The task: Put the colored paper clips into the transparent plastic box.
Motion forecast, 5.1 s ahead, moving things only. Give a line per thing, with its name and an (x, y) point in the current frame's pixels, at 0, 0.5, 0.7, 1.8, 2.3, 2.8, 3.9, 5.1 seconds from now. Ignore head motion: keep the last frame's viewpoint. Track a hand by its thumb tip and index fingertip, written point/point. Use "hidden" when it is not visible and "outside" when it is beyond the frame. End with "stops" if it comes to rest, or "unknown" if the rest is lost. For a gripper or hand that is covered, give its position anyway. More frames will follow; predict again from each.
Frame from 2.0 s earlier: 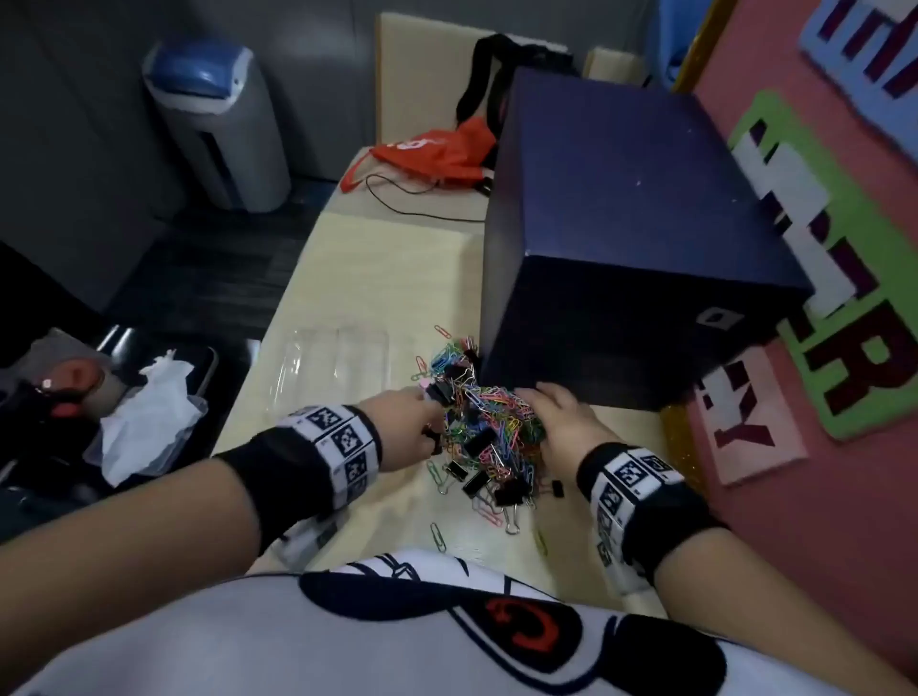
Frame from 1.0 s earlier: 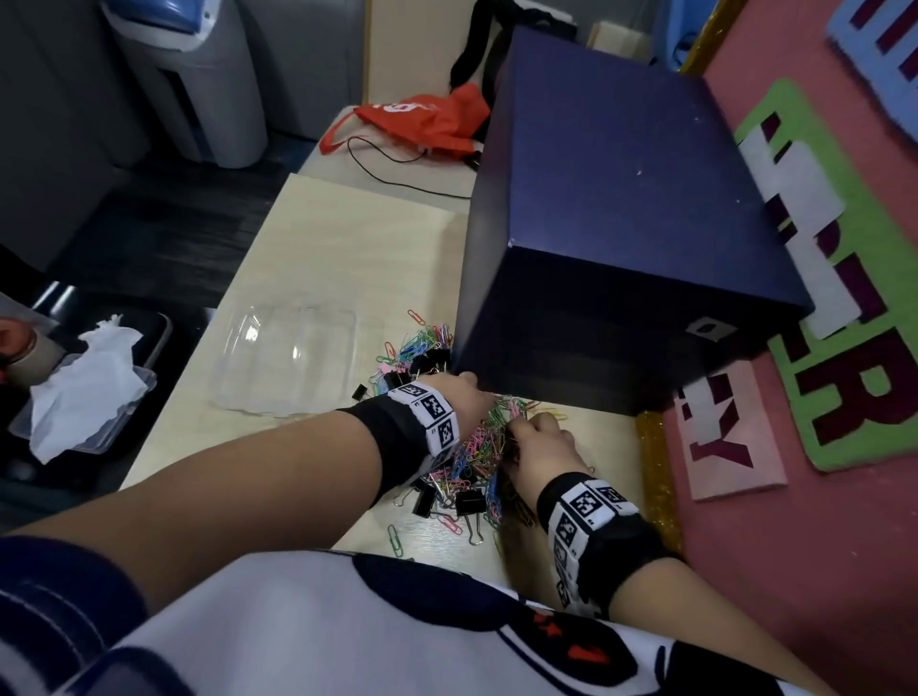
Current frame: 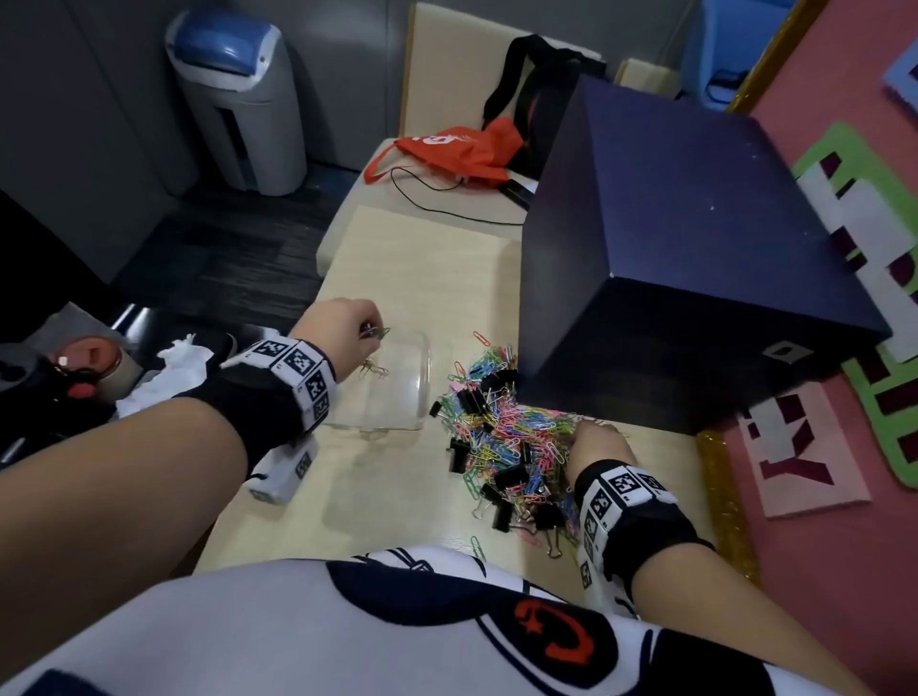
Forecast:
transparent plastic box: (377, 380) (377, 380) (377, 377) (397, 411) (376, 420) (383, 424) (388, 424) (391, 425)
left hand: (376, 339)/(378, 329) (349, 351)/(366, 346) (377, 357)/(379, 343) (406, 413)/(403, 408) (352, 355)/(370, 346) (364, 357)/(369, 363) (354, 362)/(363, 364) (357, 367)/(365, 368)
right hand: (585, 461)/(582, 437) (590, 459)/(585, 437) (590, 458)/(587, 434) (514, 399)/(514, 394) (372, 390)/(370, 363) (401, 421)/(398, 405) (426, 407)/(418, 400) (441, 415)/(437, 418)

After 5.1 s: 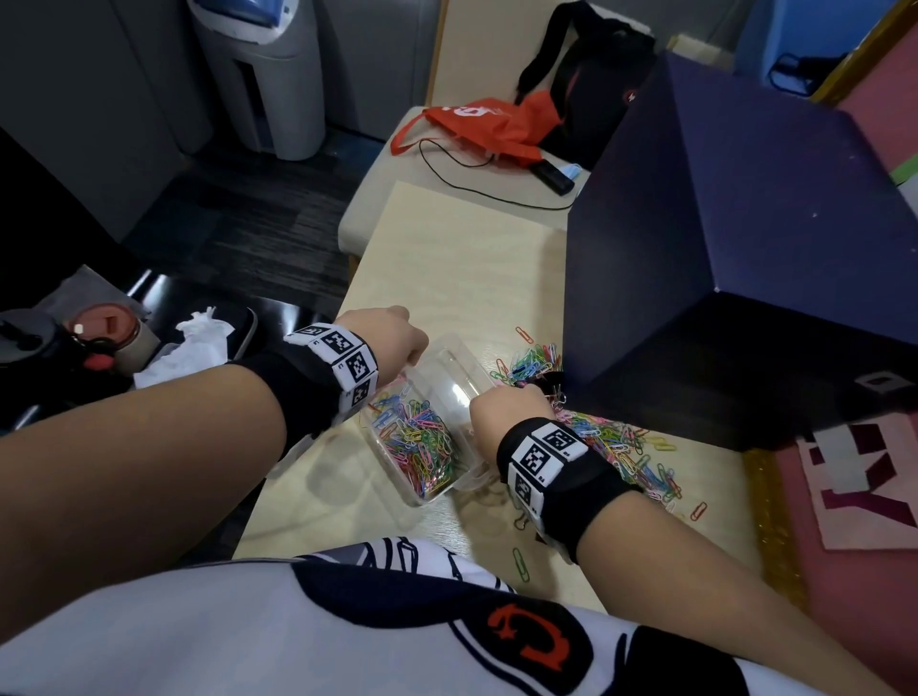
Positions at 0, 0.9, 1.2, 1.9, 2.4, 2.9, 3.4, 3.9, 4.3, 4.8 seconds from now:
transparent plastic box: (430, 423) (432, 424) (430, 418) (407, 346) (450, 364) stops
pile of colored paper clips: (614, 448) (614, 448) (614, 448) (614, 448) (561, 472) (604, 490) (571, 476) stops
left hand: (398, 360)/(406, 362) (397, 359)/(407, 361) (398, 355)/(406, 353) (341, 318)/(340, 317) (419, 347)/(405, 346) (560, 441)/(577, 425) (567, 448)/(580, 441) (576, 402)/(573, 380) (454, 352)/(456, 338) (443, 338)/(456, 338)
right hand: (488, 419)/(481, 420) (497, 420)/(495, 423) (488, 392)/(484, 402) (498, 437)/(489, 435) (552, 440)/(549, 424) (615, 482)/(600, 443) (655, 480)/(651, 466) (617, 441)/(621, 430) (517, 382)/(524, 370) (479, 318)/(482, 326)

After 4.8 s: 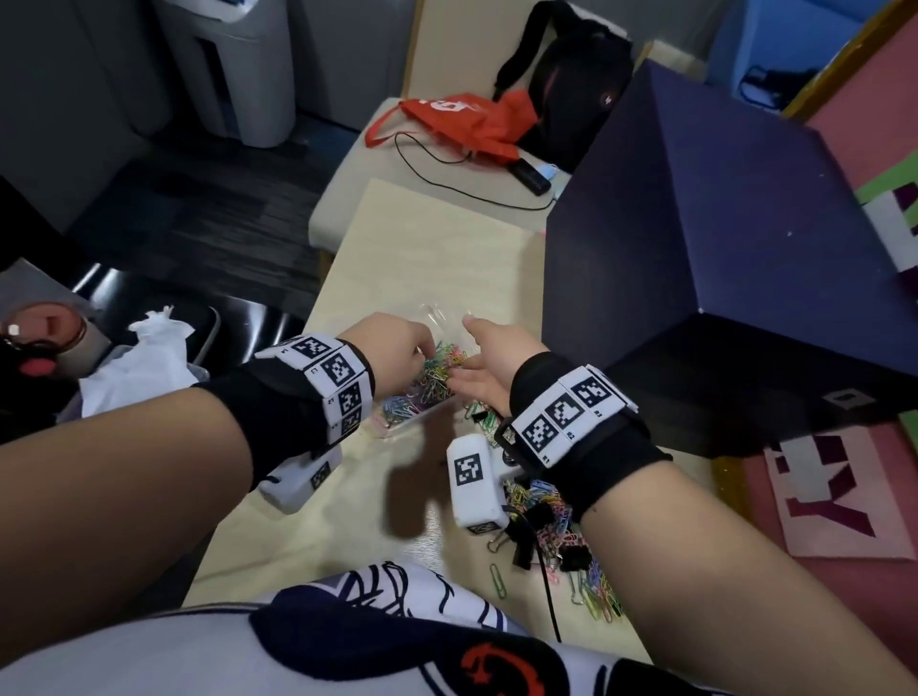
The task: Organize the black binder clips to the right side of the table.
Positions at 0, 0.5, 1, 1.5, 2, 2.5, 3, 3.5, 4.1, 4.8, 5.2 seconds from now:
pile of colored paper clips: (538, 509) (538, 509) (617, 526) (613, 503) (590, 494) (595, 490) (591, 491) (595, 493) (589, 505) (597, 503) (605, 509)
small black binder clip: hidden hidden hidden hidden hidden hidden hidden hidden (605, 517) (672, 494) (699, 489)
left hand: (420, 349)/(433, 348) (509, 437)/(523, 434) (556, 540)/(581, 498) (555, 462)/(574, 443) (537, 456)/(549, 447) (564, 455)/(574, 433) (567, 481)/(581, 469) (572, 482)/(587, 473) (581, 484)/(588, 480) (586, 472)/(589, 474) (566, 474)/(576, 456)
right hand: (458, 329)/(461, 336) (596, 484)/(603, 481) (620, 612)/(645, 513) (630, 572)/(666, 489) (608, 510)/(612, 467) (644, 500)/(640, 495) (614, 508)/(623, 487) (624, 516)/(624, 502) (622, 512)/(615, 494) (660, 485)/(660, 476) (638, 494)/(634, 436)

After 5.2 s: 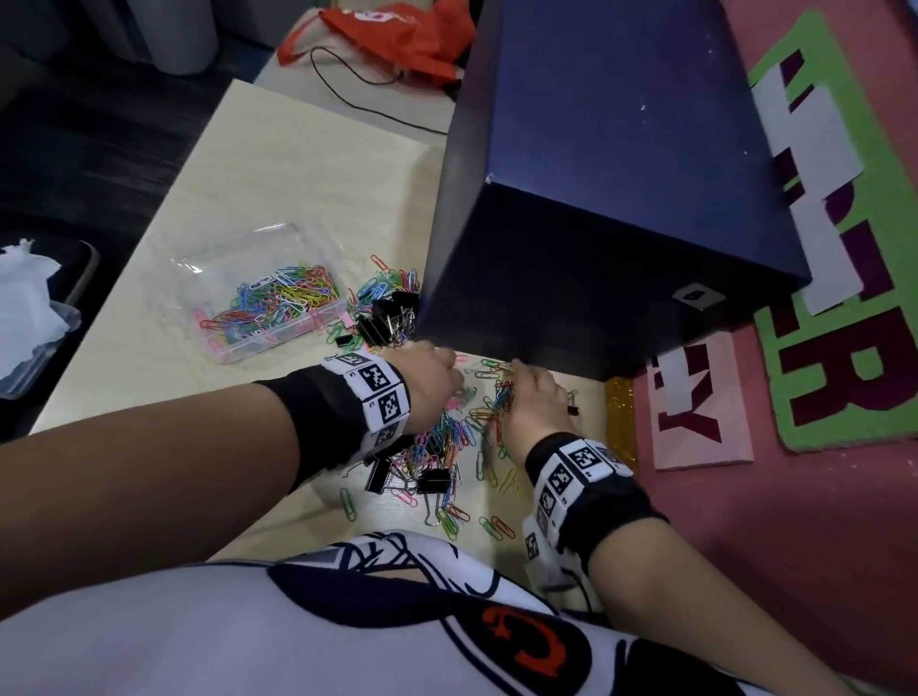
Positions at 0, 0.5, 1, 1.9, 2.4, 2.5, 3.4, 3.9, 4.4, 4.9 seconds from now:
pile of colored paper clips: (456, 428) (458, 434) (422, 426) stops
small black binder clip: (572, 408) (572, 408) (557, 411) (535, 415) (558, 385) (576, 385) stops
left hand: (432, 397)/(452, 380) (432, 397)/(474, 370) (424, 389)/(432, 374) (425, 388)/(432, 374) (423, 403)/(440, 383) (409, 403)/(439, 383) (433, 369)/(440, 346) (294, 279)/(296, 259) (209, 247)/(241, 252) (294, 313)/(318, 318)
right hand: (511, 415)/(515, 358) (511, 425)/(498, 360) (564, 416)/(573, 399) (542, 421)/(546, 418) (565, 414)/(586, 406) (537, 429)/(560, 430) (484, 401)/(483, 385) (403, 358)/(404, 346) (258, 268)/(287, 259) (393, 366)/(401, 373)

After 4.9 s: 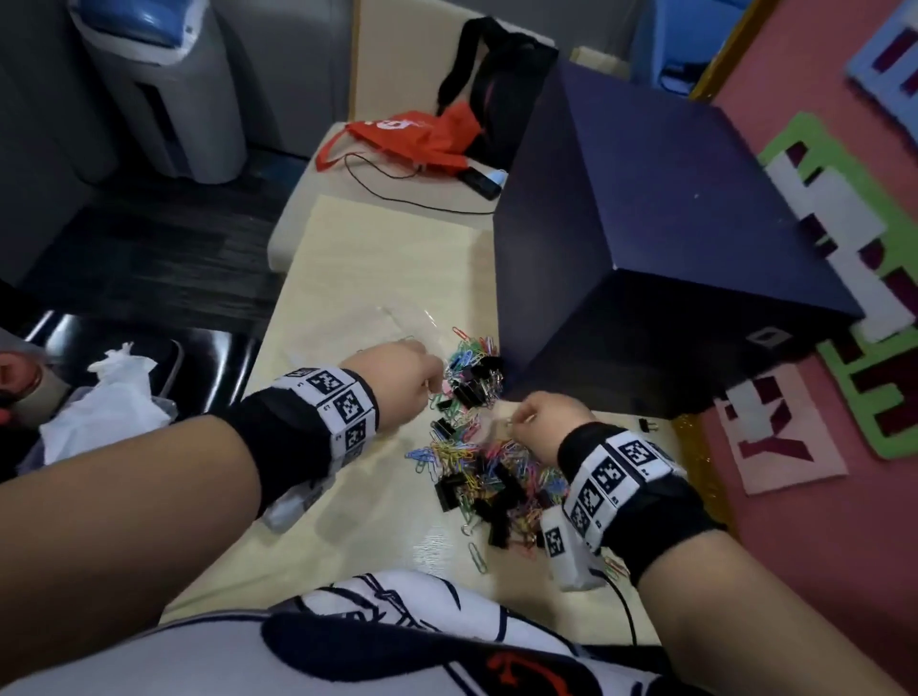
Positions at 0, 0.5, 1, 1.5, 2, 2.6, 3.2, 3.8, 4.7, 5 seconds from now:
large black binder clip: (537, 537) (537, 537) (552, 497) (570, 485) (589, 464) (657, 457) stops
medium black binder clip: hidden hidden hidden (612, 527) (612, 527) (612, 527) (612, 527) (612, 527) (575, 438) (609, 424)
left hand: (421, 385)/(436, 387) (478, 493)/(495, 464) (517, 514)/(522, 481) (520, 496)/(519, 479) (534, 453)/(539, 449) (575, 485)/(582, 485) (539, 500)/(550, 496) (544, 507)/(550, 505) (578, 449)/(583, 428) (551, 429)/(557, 425)
right hand: (507, 423)/(512, 429) (540, 538)/(552, 503) (556, 514)/(555, 489) (576, 465)/(588, 465) (588, 461)/(588, 466) (665, 508)/(669, 498) (644, 471)/(652, 453) (644, 478)/(661, 443) (612, 501)/(601, 497) (605, 511)/(599, 506)

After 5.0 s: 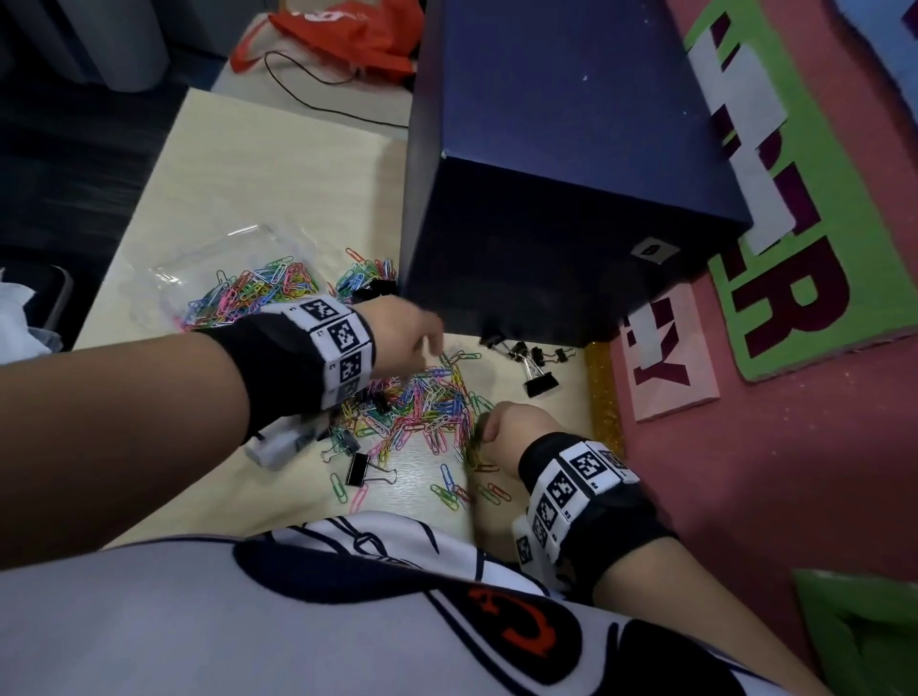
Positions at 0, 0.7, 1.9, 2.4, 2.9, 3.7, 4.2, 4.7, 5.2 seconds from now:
large black binder clip: (357, 469) (357, 469) (357, 469) (357, 469) (357, 469) (361, 460) (363, 467) (498, 358) (526, 355)
left hand: (428, 355)/(439, 352) (321, 435)/(339, 392) (375, 371)/(382, 365) (410, 373)/(420, 334) (343, 393)/(365, 372) (336, 371)/(348, 353) (347, 372)/(355, 371) (442, 363)/(481, 320) (338, 455)/(349, 430)
right hand: (489, 438)/(489, 434) (386, 413)/(377, 379) (407, 381)/(405, 361) (421, 370)/(418, 357) (521, 361)/(541, 338) (348, 466)/(359, 430) (358, 471)/(359, 435) (502, 372)/(503, 361) (478, 468)/(491, 422)

